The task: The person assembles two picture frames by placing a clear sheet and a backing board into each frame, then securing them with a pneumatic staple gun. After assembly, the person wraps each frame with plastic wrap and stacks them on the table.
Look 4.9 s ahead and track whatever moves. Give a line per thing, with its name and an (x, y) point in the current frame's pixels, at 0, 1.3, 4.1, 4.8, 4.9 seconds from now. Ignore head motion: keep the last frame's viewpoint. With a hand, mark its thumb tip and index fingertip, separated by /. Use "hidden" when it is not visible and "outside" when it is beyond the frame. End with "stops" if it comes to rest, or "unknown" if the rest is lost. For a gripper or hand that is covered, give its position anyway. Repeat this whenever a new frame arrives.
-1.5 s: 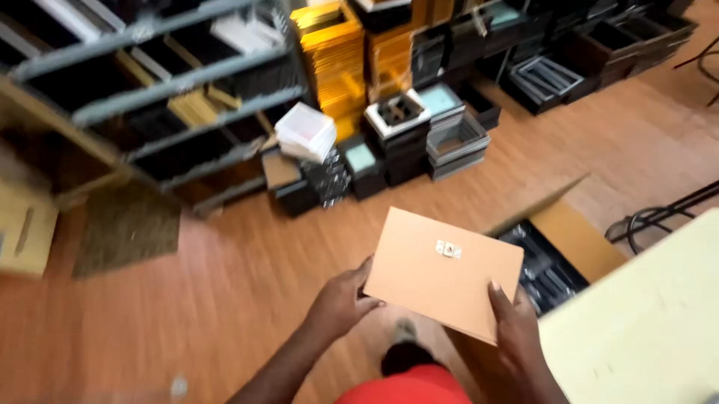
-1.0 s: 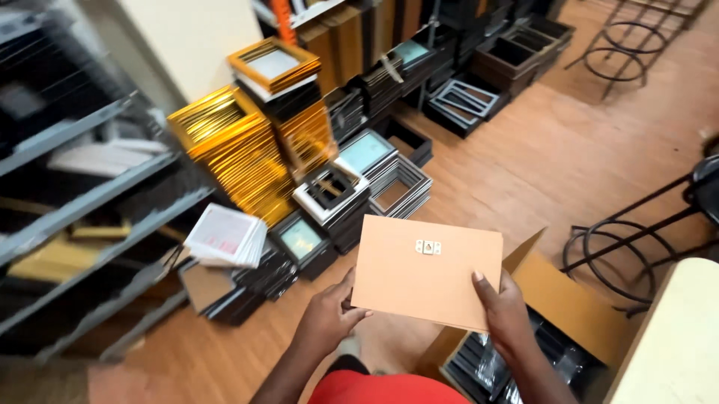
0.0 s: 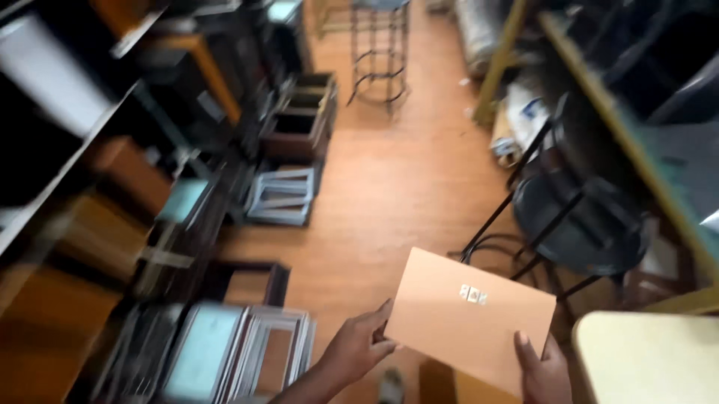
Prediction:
tan backing board with metal hanger: (470, 320) (474, 94) hidden hidden hidden
left hand: (396, 347)/(390, 294) (428, 39)/(431, 26) outside outside outside
right hand: (517, 332)/(516, 320) (494, 50)/(498, 51) outside outside outside

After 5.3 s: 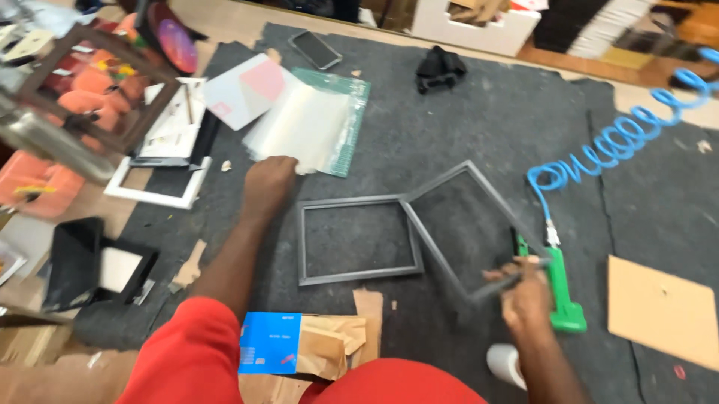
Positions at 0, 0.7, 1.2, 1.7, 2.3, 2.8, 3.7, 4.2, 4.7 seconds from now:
tan backing board with metal hanger: (663, 311) (663, 311) (663, 311) (663, 311) (663, 311) (663, 311) (663, 311) (661, 307) outside
dark picture frame: (474, 232) (432, 248) (432, 248) (515, 256) (503, 249) (503, 248) (504, 249) (495, 247) (495, 247)
clear plastic sheet: (298, 129) (433, 231) (445, 292) (544, 268) (519, 246) (509, 248) stops
green pneumatic staple gun: (547, 286) (557, 286) (623, 289) stops
left hand: (293, 174)/(297, 166) (398, 256)/(400, 261) (407, 330)/(414, 344) (489, 323)/(489, 329) (484, 286)/(479, 288) (472, 290)/(462, 272) (479, 295)/(460, 273) (475, 289)/(456, 273) (472, 292)/(455, 273)
right hand: (524, 256)/(508, 258) (545, 280)/(573, 260) (506, 260)/(515, 236) (542, 271)/(554, 249) (537, 259)/(533, 240) (531, 263)/(533, 237) (620, 263)/(633, 246) (682, 341)/outside outside

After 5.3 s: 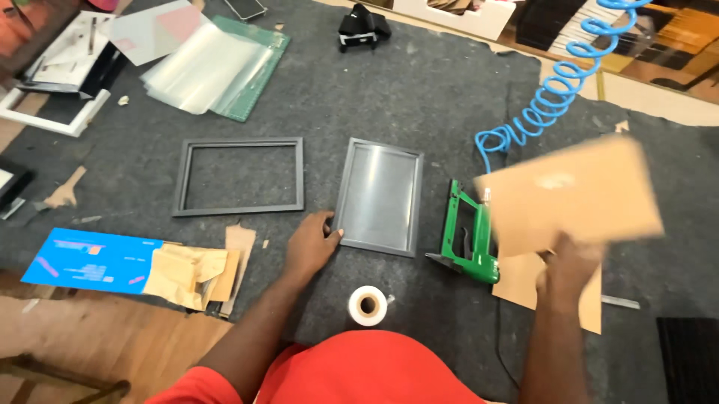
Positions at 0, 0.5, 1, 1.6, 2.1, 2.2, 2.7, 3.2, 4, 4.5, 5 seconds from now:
tan backing board with metal hanger: (571, 196) (415, 202) (394, 197) (387, 200) (386, 201) (388, 202) (388, 202) (388, 202) (404, 210) (405, 208) (411, 205)
dark picture frame: (379, 196) (382, 197) (378, 192) (386, 201) (386, 201) (388, 202) (388, 202) (388, 202) (404, 210) (405, 208) (411, 205)
green pneumatic staple gun: (469, 236) (469, 236) (469, 236) (469, 236) (469, 236) (469, 236) (470, 232) (467, 237) (408, 211) (376, 209) (412, 155)
left hand: (340, 232)/(330, 214) (342, 232)/(333, 211) (340, 229)/(332, 210) (338, 229)/(334, 207) (341, 230)/(335, 210) (342, 230)/(335, 210) (348, 230)/(340, 208) (347, 232)/(338, 209) (360, 233)/(354, 211) (361, 235)/(356, 210) (375, 195)/(365, 175)
right hand: (564, 229)/(582, 221) (436, 200)/(448, 185) (416, 197)/(427, 181) (407, 202)/(423, 186) (413, 212)/(431, 194) (448, 212)/(467, 198) (472, 240)/(491, 237) (473, 240)/(469, 241) (420, 232)/(425, 205) (389, 228)/(393, 207) (422, 177)/(426, 157)

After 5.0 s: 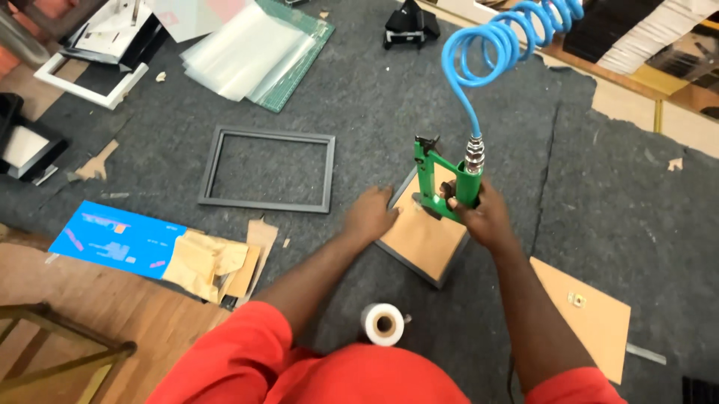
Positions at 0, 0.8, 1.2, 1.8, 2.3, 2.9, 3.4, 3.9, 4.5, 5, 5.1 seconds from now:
tan backing board with metal hanger: (433, 224) (447, 233) (452, 239) (456, 238) (457, 230) (455, 230) (457, 229) (461, 252) (464, 244) (432, 160) (425, 129)
dark picture frame: (433, 224) (447, 233) (452, 239) (456, 238) (457, 230) (455, 230) (457, 229) (461, 252) (464, 244) (432, 160) (425, 129)
green pneumatic staple gun: (446, 182) (456, 184) (440, 196) (457, 168) (459, 209) (479, 180) (495, 176) (458, 185) (489, 165) (558, 212) (558, 225)
left hand: (398, 210)/(389, 187) (413, 245)/(404, 209) (389, 211)/(397, 199) (412, 198)/(411, 186) (401, 234)/(399, 203) (400, 213)/(407, 202) (413, 247)/(420, 212) (409, 195)/(417, 188) (418, 199)/(420, 188) (378, 171)/(377, 158) (382, 155)/(382, 131)
right hand: (451, 201)/(458, 180) (453, 205)/(463, 190) (440, 217)/(447, 201) (455, 189)/(467, 171) (452, 229)/(464, 213) (475, 205)/(494, 187) (486, 199)/(503, 182) (449, 212)/(467, 196) (479, 191)/(502, 174) (555, 214)/(566, 205) (553, 230)/(565, 221)

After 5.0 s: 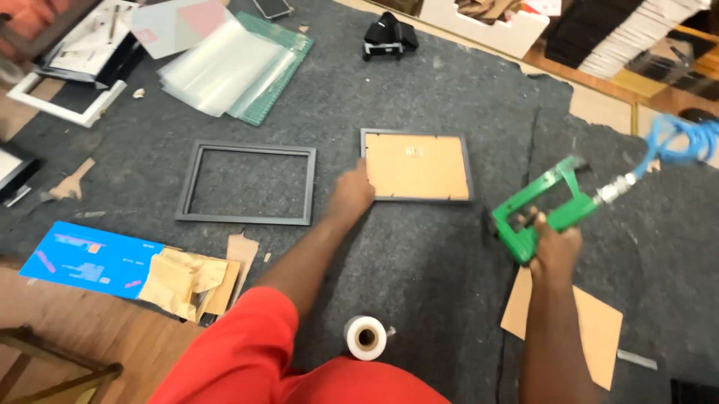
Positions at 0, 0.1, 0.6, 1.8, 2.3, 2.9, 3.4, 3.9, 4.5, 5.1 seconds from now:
tan backing board with metal hanger: (416, 166) (408, 137) (411, 107) stops
dark picture frame: (416, 166) (408, 137) (411, 107) stops
dark picture frame with brown front: (247, 183) (247, 183) (247, 183) (383, 246) (392, 245) (392, 245) (392, 245) (394, 248) (390, 228) (392, 235)
clear plastic sheet: hidden hidden hidden (204, 64) (204, 64) (373, 171) (396, 238) (416, 246) (463, 224) (393, 234)
green pneumatic staple gun: (539, 213) (539, 226) (525, 226) stops
left hand: (362, 179)/(361, 166) (366, 163)/(365, 140) (320, 196)/(294, 185) (325, 218)/(317, 223) (213, 91)/(202, 67) (327, 123)/(331, 114) (332, 199)/(329, 194) (326, 233)/(345, 214) (343, 202)/(347, 199) (335, 227)/(335, 207)
right hand: (538, 216)/(547, 207) (537, 231)/(547, 223) (534, 235)/(542, 235) (591, 363)/(598, 367) unknown

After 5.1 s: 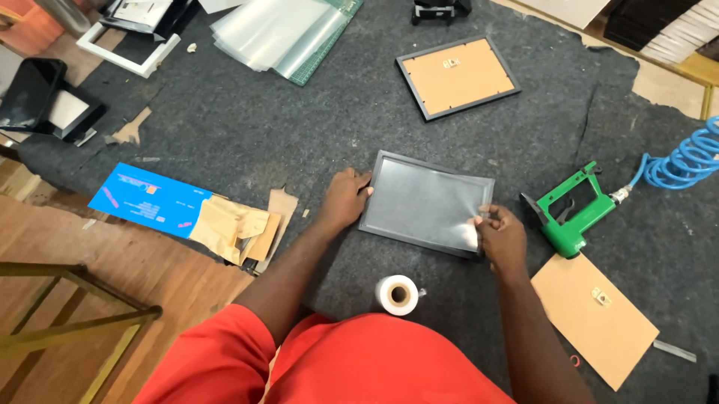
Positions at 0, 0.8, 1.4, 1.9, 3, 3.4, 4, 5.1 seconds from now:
tan backing board with metal hanger: (593, 318) (593, 318) (585, 314) (599, 267) (427, 202) (427, 203) (433, 217) (439, 214)
dark picture frame with brown front: (427, 204) (427, 202) (428, 203) (428, 203) (427, 202) (427, 203) (433, 217) (439, 214)
green pneumatic staple gun: (570, 211) (570, 211) (570, 211) (570, 211) (570, 211) (564, 207) (472, 213) (428, 150)
left hand: (372, 191)/(372, 172) (383, 202)/(385, 174) (384, 203)/(386, 175) (384, 202)/(384, 175) (378, 196)/(369, 170) (374, 212)/(365, 186) (378, 205)/(378, 188) (389, 185)/(385, 172)
right hand: (476, 219)/(478, 209) (499, 226)/(525, 209) (611, 344)/(628, 358) (680, 297)/(675, 284) (484, 215)/(501, 200) (564, 210)/(584, 229) (472, 239)/(474, 219) (430, 174)/(439, 155)

